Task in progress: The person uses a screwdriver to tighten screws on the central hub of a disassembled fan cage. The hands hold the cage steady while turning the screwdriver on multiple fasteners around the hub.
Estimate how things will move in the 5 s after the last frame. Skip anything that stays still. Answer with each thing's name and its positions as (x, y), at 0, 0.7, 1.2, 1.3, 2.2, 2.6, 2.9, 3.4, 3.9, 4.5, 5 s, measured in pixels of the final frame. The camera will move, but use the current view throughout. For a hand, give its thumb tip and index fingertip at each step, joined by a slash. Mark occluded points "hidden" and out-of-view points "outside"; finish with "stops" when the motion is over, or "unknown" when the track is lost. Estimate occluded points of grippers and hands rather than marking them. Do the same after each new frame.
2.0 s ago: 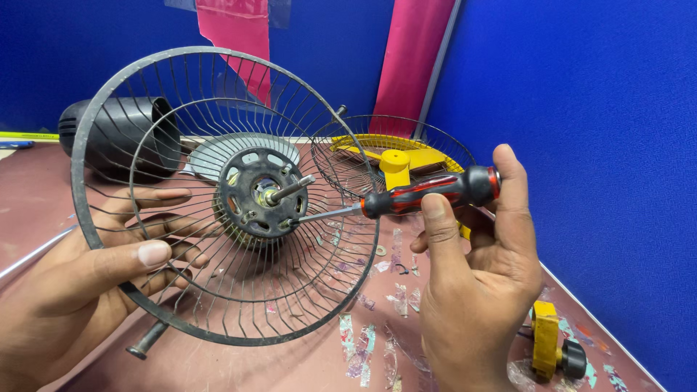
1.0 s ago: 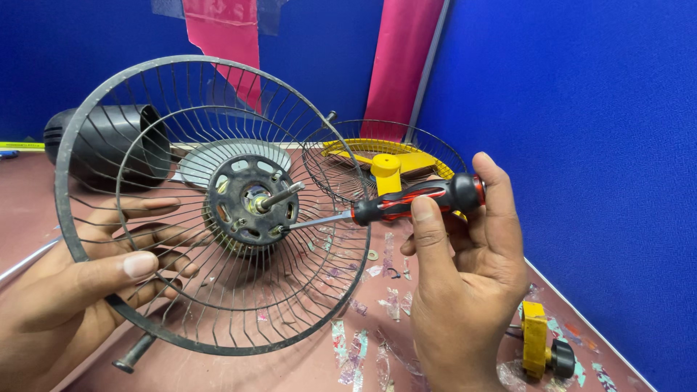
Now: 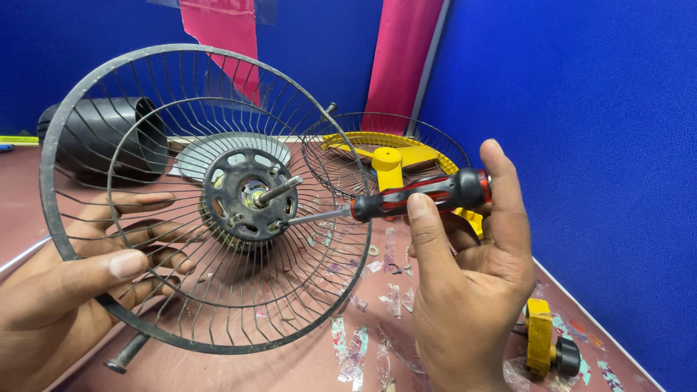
right hand: (417, 206)/(492, 145) (429, 203)/(487, 149) (430, 203)/(496, 144) (432, 200)/(492, 146) (432, 197)/(486, 146) (445, 208)/(492, 145) (445, 195)/(490, 152) (447, 196)/(489, 151) (434, 203)/(498, 150) (420, 211)/(506, 146) (421, 206)/(491, 148)

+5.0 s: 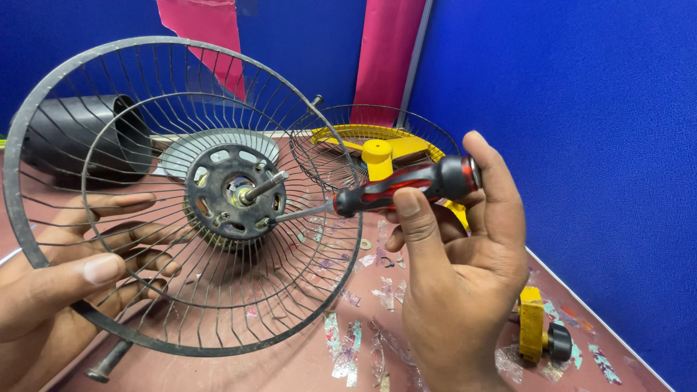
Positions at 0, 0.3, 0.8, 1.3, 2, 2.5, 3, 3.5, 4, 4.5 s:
right hand: (406, 197)/(474, 135) (416, 200)/(489, 131) (418, 199)/(488, 146) (393, 200)/(480, 146) (414, 195)/(479, 149) (417, 197)/(481, 137) (421, 194)/(485, 134) (422, 189)/(476, 131) (428, 200)/(476, 140) (421, 197)/(479, 131)

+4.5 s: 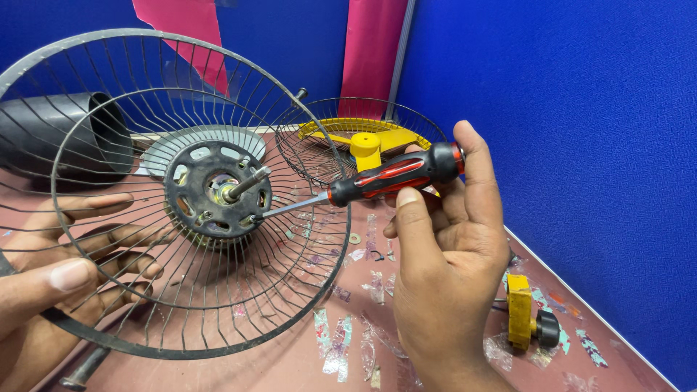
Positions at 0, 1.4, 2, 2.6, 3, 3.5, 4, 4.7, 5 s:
red and black screwdriver: (377, 180) (376, 180) (381, 183) (384, 189) (382, 183) (377, 184) (380, 187) (364, 196) (371, 192)
right hand: (405, 192)/(464, 123) (409, 185)/(465, 148) (413, 184)/(471, 153) (396, 191)/(467, 148) (404, 188)/(475, 127) (402, 188)/(460, 126) (404, 184)/(454, 129) (367, 204)/(453, 130) (391, 209)/(473, 131)

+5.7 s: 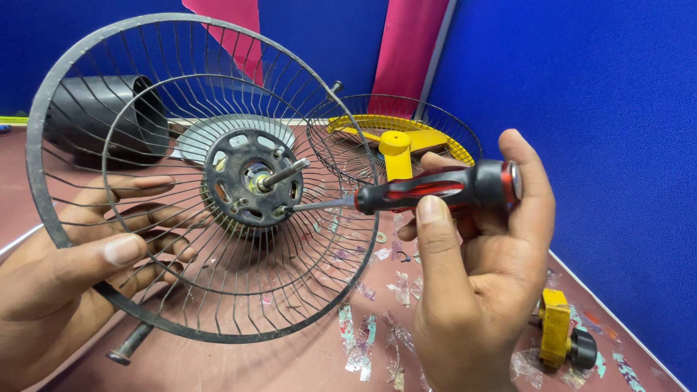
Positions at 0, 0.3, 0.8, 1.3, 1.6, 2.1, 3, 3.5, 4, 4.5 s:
red and black screwdriver: (417, 193) (414, 203) (411, 211) (418, 194) (414, 187) (414, 183) (416, 219) (423, 204) (417, 205) (388, 153)
left hand: (141, 242)/(164, 186) (140, 246)/(167, 184) (141, 244)/(163, 184) (143, 245)/(165, 185) (144, 243)/(166, 185) (141, 244)/(166, 184) (143, 240)/(179, 178) (146, 243)/(173, 178) (147, 242)/(174, 184) (144, 243)/(174, 187)
right hand: (428, 203)/(509, 132) (418, 198)/(501, 142) (412, 220)/(495, 144) (416, 198)/(507, 141) (417, 212)/(521, 136) (437, 209)/(518, 147) (426, 210)/(416, 201) (412, 203)/(479, 161) (401, 205)/(464, 164) (368, 169)/(472, 83)

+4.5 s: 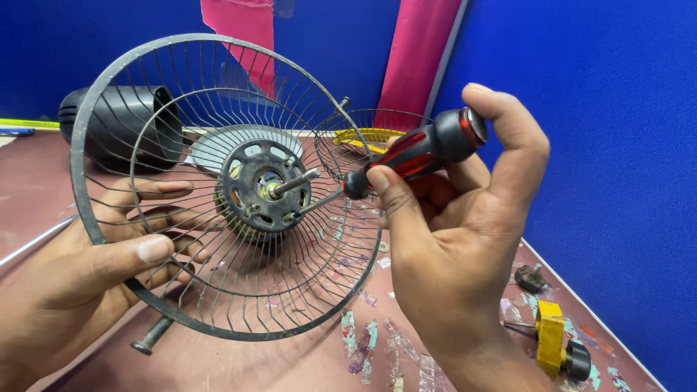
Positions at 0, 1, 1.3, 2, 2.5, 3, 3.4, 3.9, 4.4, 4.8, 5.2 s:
black wire fan cage with motor hub: (253, 186) (249, 185) (245, 181) (241, 184) (244, 183) (240, 183) (237, 185) (236, 184) (246, 183) (253, 182) (258, 188)
red and black screwdriver: (397, 162) (409, 171) (411, 172) (420, 176) (420, 166) (432, 168) (432, 167) (432, 167) (425, 173) (415, 174) (417, 177)
left hand: (164, 242)/(191, 190) (160, 243)/(183, 190) (151, 238)/(172, 184) (153, 253)/(163, 195) (151, 246)/(167, 193) (148, 243)/(165, 215) (143, 250)/(162, 230) (139, 250)/(161, 237) (150, 242)/(168, 193) (161, 245)/(179, 199) (180, 247)/(200, 205)
right hand: (378, 176)/(475, 100) (417, 188)/(500, 126) (414, 185)/(497, 123) (429, 171)/(504, 131) (440, 170)/(509, 127) (432, 178)/(516, 133) (434, 179)/(510, 132) (436, 176)/(513, 131) (430, 171)/(505, 132) (410, 182)/(504, 116) (423, 201)/(516, 133)

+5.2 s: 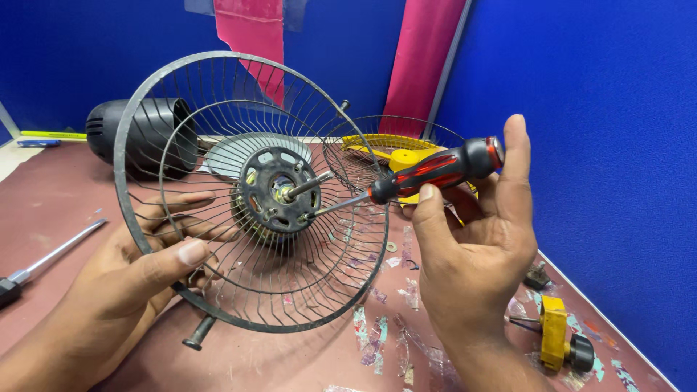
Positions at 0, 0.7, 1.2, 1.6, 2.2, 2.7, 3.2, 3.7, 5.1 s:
black wire fan cage with motor hub: (269, 191) (276, 188) (266, 191) (267, 191) (272, 192) (270, 187) (289, 187) (268, 189) (264, 188)
red and black screwdriver: (420, 177) (423, 184) (420, 178) (421, 177) (407, 190) (371, 198) (378, 195) (377, 197) (369, 199)
left hand: (197, 246)/(214, 207) (206, 242)/(217, 211) (202, 242)/(214, 217) (205, 245)/(219, 220) (118, 190)/(145, 181) (321, 338)/(319, 307) (357, 318)/(353, 313) (354, 334)/(345, 322) (348, 282)/(344, 269)
right hand: (426, 200)/(513, 135) (415, 193)/(516, 134) (437, 192)/(518, 128) (436, 179)/(506, 128) (423, 213)/(500, 147) (393, 224)/(449, 157) (373, 223)/(453, 168) (365, 226)/(456, 170) (362, 226)/(436, 162)

